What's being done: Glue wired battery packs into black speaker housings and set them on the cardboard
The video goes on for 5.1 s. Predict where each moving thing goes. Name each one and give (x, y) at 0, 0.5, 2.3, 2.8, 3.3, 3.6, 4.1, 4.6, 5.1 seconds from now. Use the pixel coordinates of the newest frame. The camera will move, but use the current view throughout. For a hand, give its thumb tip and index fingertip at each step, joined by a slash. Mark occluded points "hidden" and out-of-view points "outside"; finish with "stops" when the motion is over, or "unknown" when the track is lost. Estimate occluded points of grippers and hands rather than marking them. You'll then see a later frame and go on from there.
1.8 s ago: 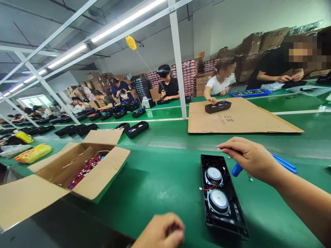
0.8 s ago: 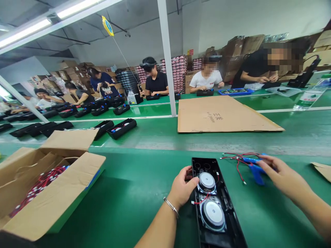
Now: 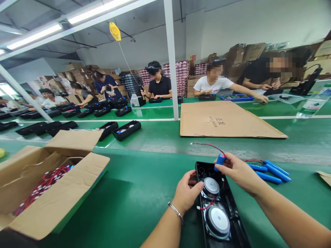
black speaker housing: (218, 205) (217, 205) (223, 212) (222, 210) (221, 208) stops
blue wired battery pack: (220, 162) (204, 166) stops
translucent glue squeeze bottle: hidden hidden hidden (293, 159) (263, 164) (234, 160) (214, 157) (212, 157) (212, 160)
right hand: (216, 165)/(216, 160) (204, 166)/(202, 162) unknown

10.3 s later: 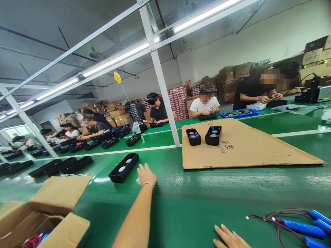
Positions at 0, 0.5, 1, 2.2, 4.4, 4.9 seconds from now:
black speaker housing: (124, 167) (126, 167) (149, 169) outside outside outside
blue wired battery pack: (315, 243) (315, 243) (315, 243) (325, 247) outside outside
left hand: (152, 175)/(146, 165) (129, 178)/(126, 174) (142, 185)/(142, 184) outside/(223, 225) outside/(232, 231) outside/(233, 233)

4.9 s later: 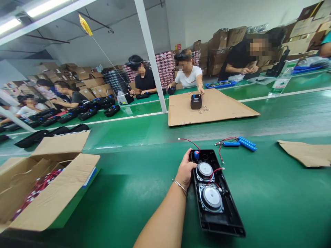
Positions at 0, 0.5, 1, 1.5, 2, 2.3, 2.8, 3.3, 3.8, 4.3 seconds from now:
translucent glue squeeze bottle: hidden (292, 147) (242, 147) (209, 145) (206, 146) (206, 146) (204, 147) (207, 149) (212, 146) (216, 142)
black speaker housing: (215, 190) (215, 188) (212, 189) (210, 189) (210, 189) (210, 189) (209, 190) (209, 190) (208, 189) (209, 187)
left hand: (196, 165)/(193, 149) (194, 162)/(193, 149) (195, 155)/(194, 149) (195, 154)/(195, 149) (195, 155)/(194, 149) (196, 155)/(195, 149) (196, 155)/(195, 150) (196, 157)/(194, 150) stops

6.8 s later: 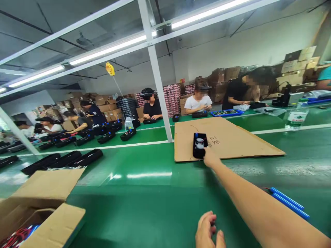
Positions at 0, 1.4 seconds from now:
black speaker housing: (200, 145) (213, 130)
left hand: (219, 235)/(215, 218) (229, 235)/(223, 220)
right hand: (199, 158)/(199, 152) outside

